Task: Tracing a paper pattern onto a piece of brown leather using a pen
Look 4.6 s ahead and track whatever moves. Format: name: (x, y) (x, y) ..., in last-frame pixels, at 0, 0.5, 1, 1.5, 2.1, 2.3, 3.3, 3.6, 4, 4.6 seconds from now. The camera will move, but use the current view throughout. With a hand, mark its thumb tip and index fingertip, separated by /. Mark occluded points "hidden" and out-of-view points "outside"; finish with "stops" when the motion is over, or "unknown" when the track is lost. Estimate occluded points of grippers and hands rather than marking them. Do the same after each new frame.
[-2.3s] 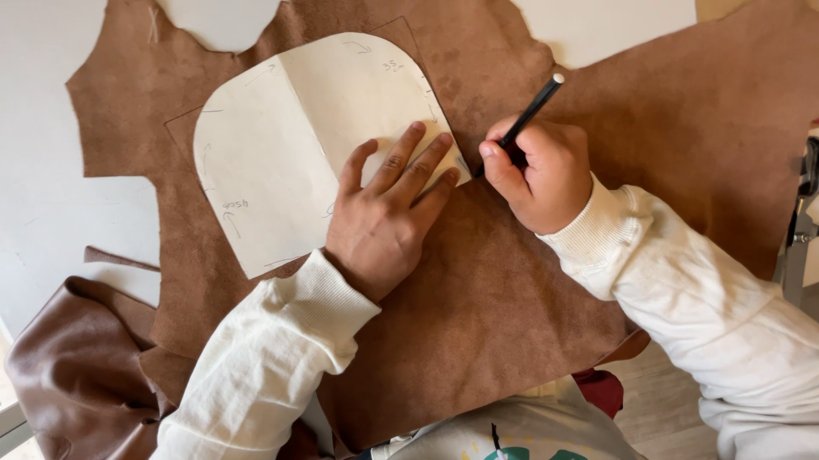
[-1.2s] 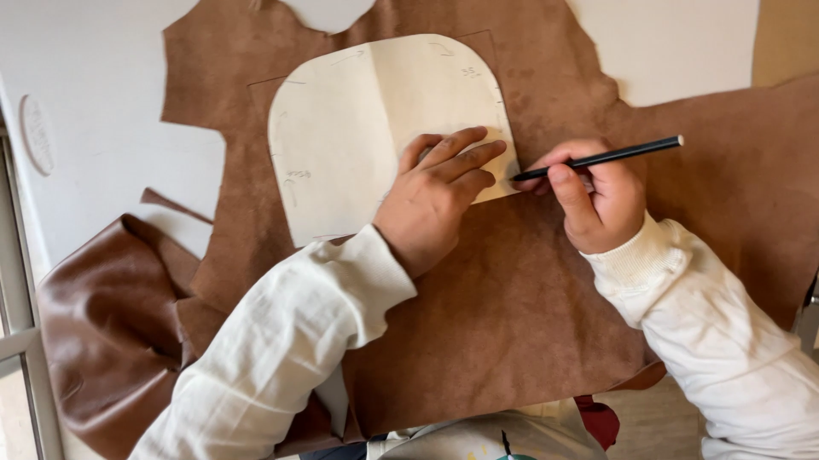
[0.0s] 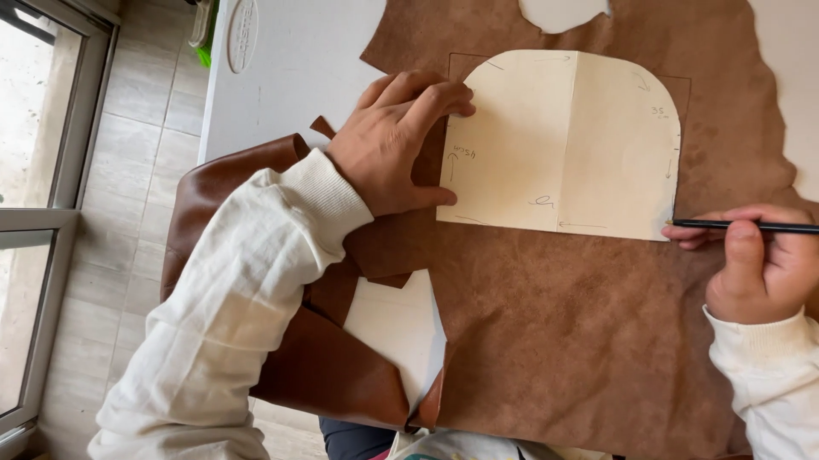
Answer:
black pen: (758, 226) (772, 191) (501, 75) (501, 68) (506, 71) (504, 75) (573, 51) (800, 77) (702, 170) (609, 181)
left hand: (446, 208)/(463, 98) (444, 208)/(462, 80) (446, 212)/(453, 63) (449, 217)/(451, 62) (448, 218)/(452, 65) (447, 217)/(451, 66) (440, 230)/(455, 69) (428, 234)/(463, 82) (433, 222)/(459, 82) (446, 221)/(463, 116)
right hand: (744, 217)/(727, 219) (728, 186)/(724, 185) (466, 92)/(464, 103) (463, 89)/(467, 100) (462, 92)/(467, 102) (460, 93)/(465, 106) (535, 53)/(533, 71) (764, 69)/(744, 57) (677, 159)/(658, 149) (558, 224)/(576, 170)

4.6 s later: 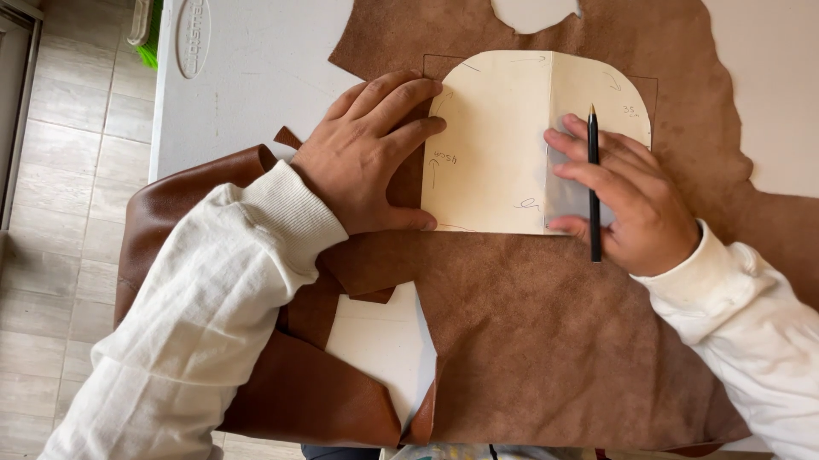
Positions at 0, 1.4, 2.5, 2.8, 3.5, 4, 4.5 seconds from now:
black pen: (594, 184) (469, 141) (455, 168) (454, 164) (751, 153) outside (745, 287)
left hand: (429, 229)/(443, 121) (426, 244)/(440, 116) (417, 256)/(434, 123) (414, 258)/(437, 121) (419, 259)/(438, 120) (442, 218)/(440, 120) (482, 222)/(485, 103)
right hand: (545, 229)/(560, 174) (423, 167)/(426, 170) (414, 201)/(420, 201) (413, 202)/(419, 203) (771, 145)/(745, 146) (800, 255)/(772, 231) (732, 266)/(707, 240)

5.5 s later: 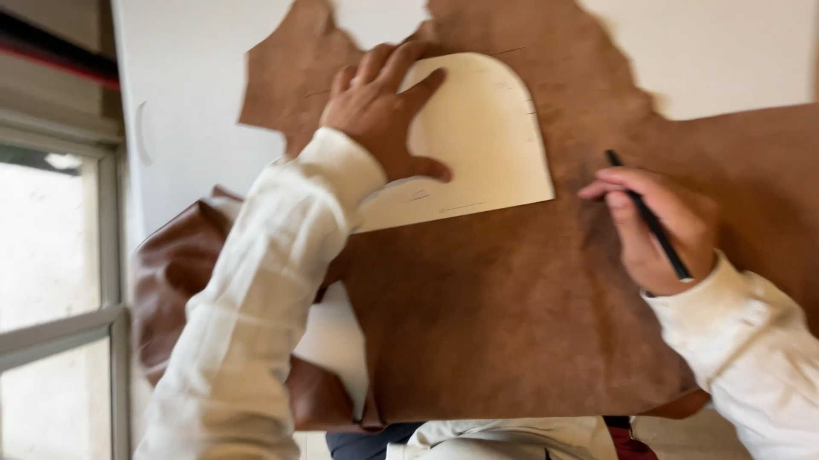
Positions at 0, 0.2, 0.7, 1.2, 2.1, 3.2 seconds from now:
black pen: (648, 216) (616, 232) (604, 237) (592, 243) (580, 253) (706, 203)
left hand: (445, 182)/(443, 72) (453, 180)/(440, 70) (341, 221)/(345, 137) (329, 236)/(323, 160) (315, 233)/(325, 166) (373, 208)/(349, 85)
right hand: (615, 196)/(603, 176) (588, 219)/(571, 192) (566, 226)/(571, 206) (561, 214)/(560, 207) (549, 235)/(546, 227) (667, 162)/(671, 149)

